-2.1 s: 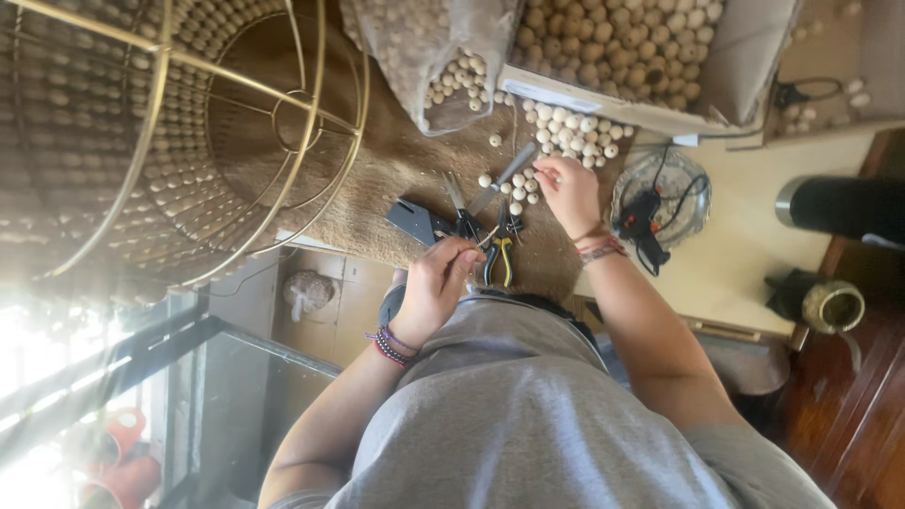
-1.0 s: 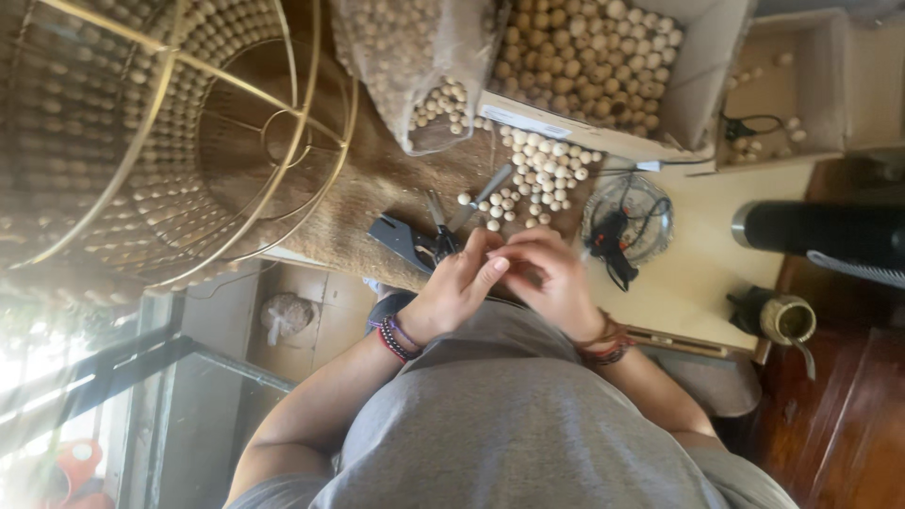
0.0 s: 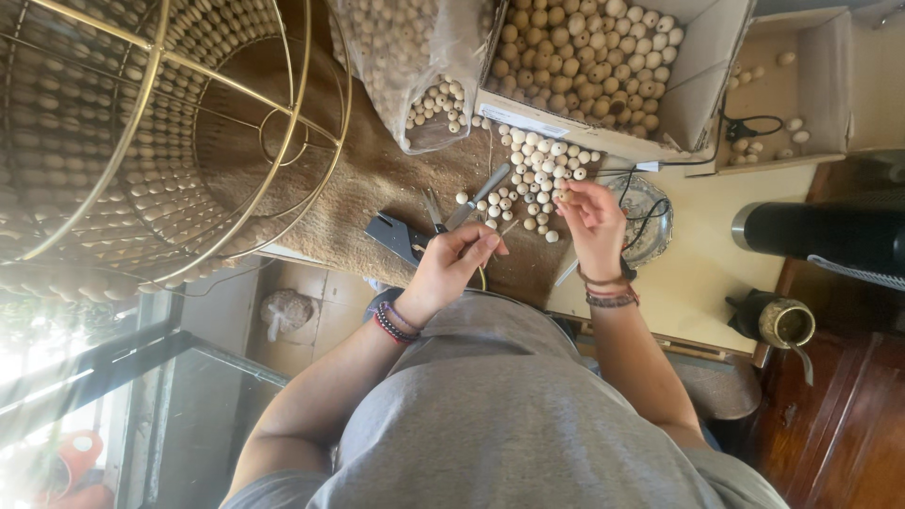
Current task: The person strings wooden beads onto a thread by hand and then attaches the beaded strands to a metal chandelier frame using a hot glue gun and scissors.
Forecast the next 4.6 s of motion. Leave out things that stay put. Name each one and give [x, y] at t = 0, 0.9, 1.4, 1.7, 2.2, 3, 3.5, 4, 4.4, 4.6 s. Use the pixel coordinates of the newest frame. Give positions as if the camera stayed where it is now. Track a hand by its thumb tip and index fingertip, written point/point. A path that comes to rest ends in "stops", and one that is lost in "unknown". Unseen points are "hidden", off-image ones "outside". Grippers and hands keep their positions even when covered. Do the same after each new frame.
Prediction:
thread strung with wooden beads: [506, 230] [507, 234] [503, 233] [495, 227] [506, 242] [504, 257] [502, 252] [508, 256] [508, 257] [493, 263]
small wooden bead: [560, 197] hidden hidden [561, 170] [538, 225] [535, 233] [511, 255] hidden hidden hidden
small wooden bead: hidden hidden hidden hidden [535, 238] [534, 247] [531, 243] [528, 240] [530, 243] [502, 265]
left hand: [496, 236]/[505, 251] [495, 242]/[504, 255] [493, 240]/[501, 252] [493, 233]/[498, 250] [500, 248]/[505, 266] [491, 264]/[497, 282] [496, 252]/[504, 268] [496, 255]/[501, 274] [495, 257]/[500, 276] [490, 245]/[498, 279]
right hand: [562, 203]/[571, 183] [565, 187]/[570, 169] [558, 186]/[558, 170] [560, 181]/[565, 161] [540, 235]/[535, 212] [538, 241]/[528, 220] [508, 261]/[496, 238] [524, 253]/[524, 229] [521, 256]/[532, 234] [496, 274]/[502, 253]

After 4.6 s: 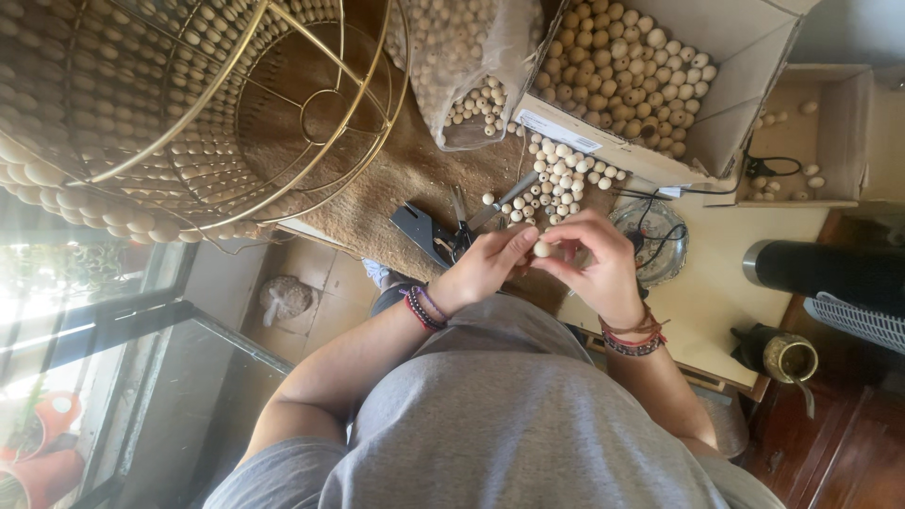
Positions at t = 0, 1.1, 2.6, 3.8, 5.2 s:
thread strung with wooden beads: [532, 249] [513, 173] [541, 217] [548, 229] [551, 238]
medium wooden bead: hidden hidden [595, 195] [550, 227] [526, 255]
medium wooden bead: hidden hidden [617, 205] [583, 233] [570, 229]
left hand: [531, 230]/[533, 266] [510, 171]/[514, 173] [529, 217]/[535, 240] [539, 223]/[541, 242] [547, 239]/[548, 254]
right hand: [536, 257]/[545, 237] [566, 167]/[566, 151] [592, 204]/[595, 176] [541, 245]/[555, 204] [574, 240]/[571, 217]

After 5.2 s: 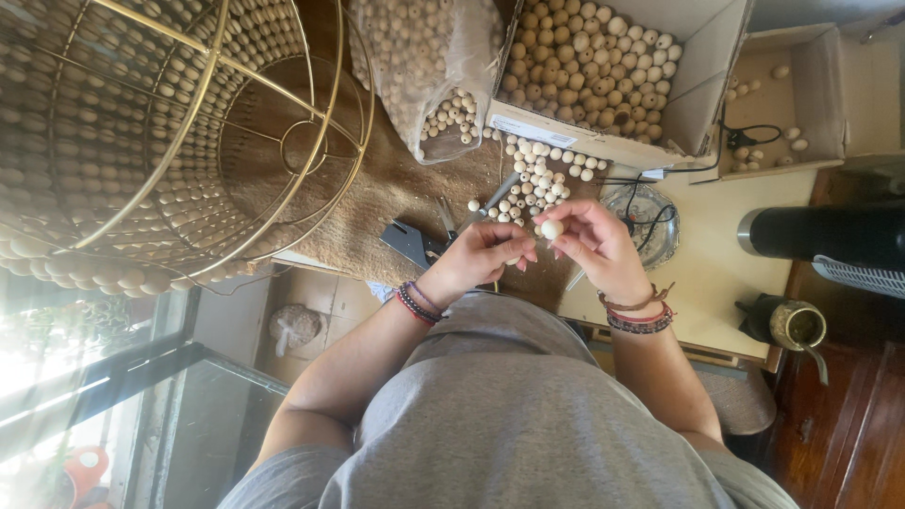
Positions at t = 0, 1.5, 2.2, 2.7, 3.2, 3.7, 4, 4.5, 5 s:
thread strung with wooden beads: [534, 239] [511, 290] [455, 223] [460, 238] [424, 221] [504, 263] [508, 248] [461, 210] [462, 202]
left hand: [530, 241]/[533, 255] [497, 279]/[506, 294] [468, 200]/[473, 222] [474, 208]/[497, 221] [431, 198]/[439, 213] [509, 251]/[518, 264] [505, 234]/[518, 250] [471, 184]/[480, 203] [460, 209]/[471, 201]
right hand: [557, 238]/[551, 216] [604, 323]/[591, 309] [553, 273]/[541, 256] [522, 212]/[495, 217] [590, 223]/[575, 216] [527, 258]/[521, 255] [536, 253]/[529, 253] [581, 208]/[572, 218] [520, 208]/[520, 215]

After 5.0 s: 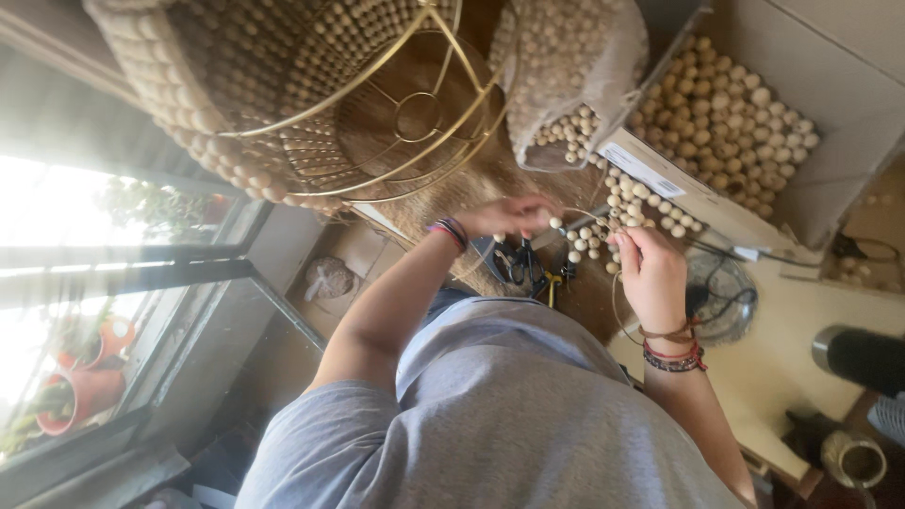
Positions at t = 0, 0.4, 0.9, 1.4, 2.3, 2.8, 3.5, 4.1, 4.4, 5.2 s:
thread strung with wooden beads: [559, 209] [555, 198] [509, 238] [567, 191] [545, 183] [543, 190] [533, 230] [525, 237] stops
small wooden bead: hidden hidden hidden hidden [567, 235] [592, 247] [647, 273] [611, 265] hidden hidden
small wooden bead: hidden hidden hidden hidden hidden hidden hidden hidden [644, 271] [617, 267]
left hand: [555, 216]/[562, 212] [516, 206]/[515, 202] [623, 268]/[651, 258] [572, 262]/[601, 243] [581, 231]/[595, 225] [577, 230]/[588, 226] [638, 265]/[629, 271] [620, 276]/[622, 249] [612, 255]/[612, 267] [610, 255]/[616, 283]
right hand: [617, 234]/[613, 240] [627, 225]/[623, 232] [610, 272]/[608, 272] [645, 248]/[646, 244] [570, 240]/[568, 230] [563, 241]/[571, 232] [655, 279]/[633, 262] [609, 277]/[611, 255] [638, 275]/[641, 255] [624, 274]/[625, 253]

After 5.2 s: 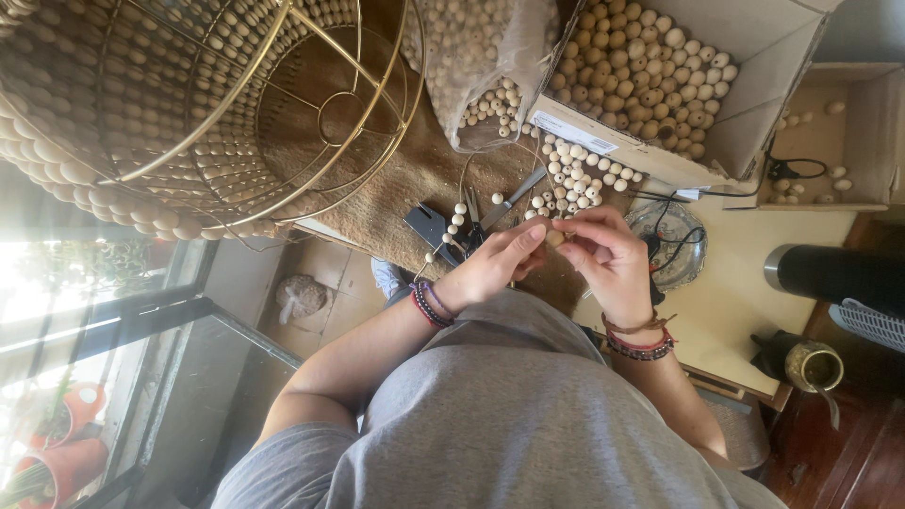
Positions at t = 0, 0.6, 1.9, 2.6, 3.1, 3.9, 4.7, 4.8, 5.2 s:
thread strung with wooden beads: [454, 228] [499, 207] [478, 198] [471, 207] [472, 206] [471, 207] [466, 216] [465, 216] [536, 176]
medium wooden bead: hidden hidden hidden [616, 176] [602, 194] [603, 196] [574, 214] hidden hidden
left hand: [543, 228]/[557, 253] [486, 171]/[493, 174] [558, 212]/[562, 214] [568, 214]/[569, 213] [546, 202]/[549, 222] [574, 213]/[581, 221] [564, 214]/[573, 227] [551, 204]/[565, 218] [544, 173]/[556, 191]
right hand: [563, 243]/[559, 222] [613, 219]/[611, 209] [576, 204]/[582, 192] [555, 234]/[565, 216] [590, 203]/[604, 187] [595, 216]/[599, 194] [571, 230]/[601, 178] [588, 220]/[621, 173] [620, 208]/[651, 174]

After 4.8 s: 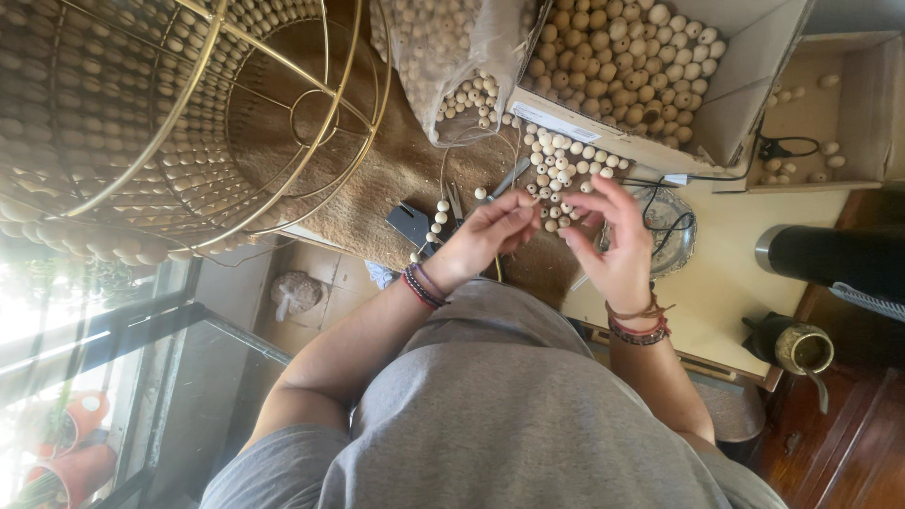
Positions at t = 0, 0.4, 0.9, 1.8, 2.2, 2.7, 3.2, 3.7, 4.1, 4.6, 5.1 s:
thread strung with wooden beads: [437, 225] [505, 184] [450, 198] [454, 156] [451, 163] [448, 199] [440, 233] [431, 244] [428, 245] [430, 246] [469, 256]
large wooden bead: hidden hidden hidden [620, 33] [614, 78] [601, 175] [555, 237] hidden hidden hidden hidden
large wooden bead: hidden hidden hidden hidden hidden [637, 193] [615, 218] [592, 245] [590, 239] [571, 240] [567, 238]
left hand: [525, 209]/[541, 223] [513, 181]/[527, 198] [543, 189]/[559, 200] [557, 142]/[573, 152] [547, 139]/[566, 148] [580, 183]/[589, 191] [547, 221]/[565, 241] [548, 245]/[548, 262] [545, 248]/[548, 261] [546, 243]/[547, 253] [484, 237]/[490, 242]
right hand: [564, 223]/[596, 174] [598, 208]/[629, 172] [626, 150]/[632, 134] [607, 71]/[610, 65] [600, 51]/[584, 49] [593, 191]/[603, 149] [560, 250]/[564, 234] [583, 257]/[579, 215] [594, 253]/[592, 225] [572, 254]/[570, 221] [567, 250]/[567, 221]

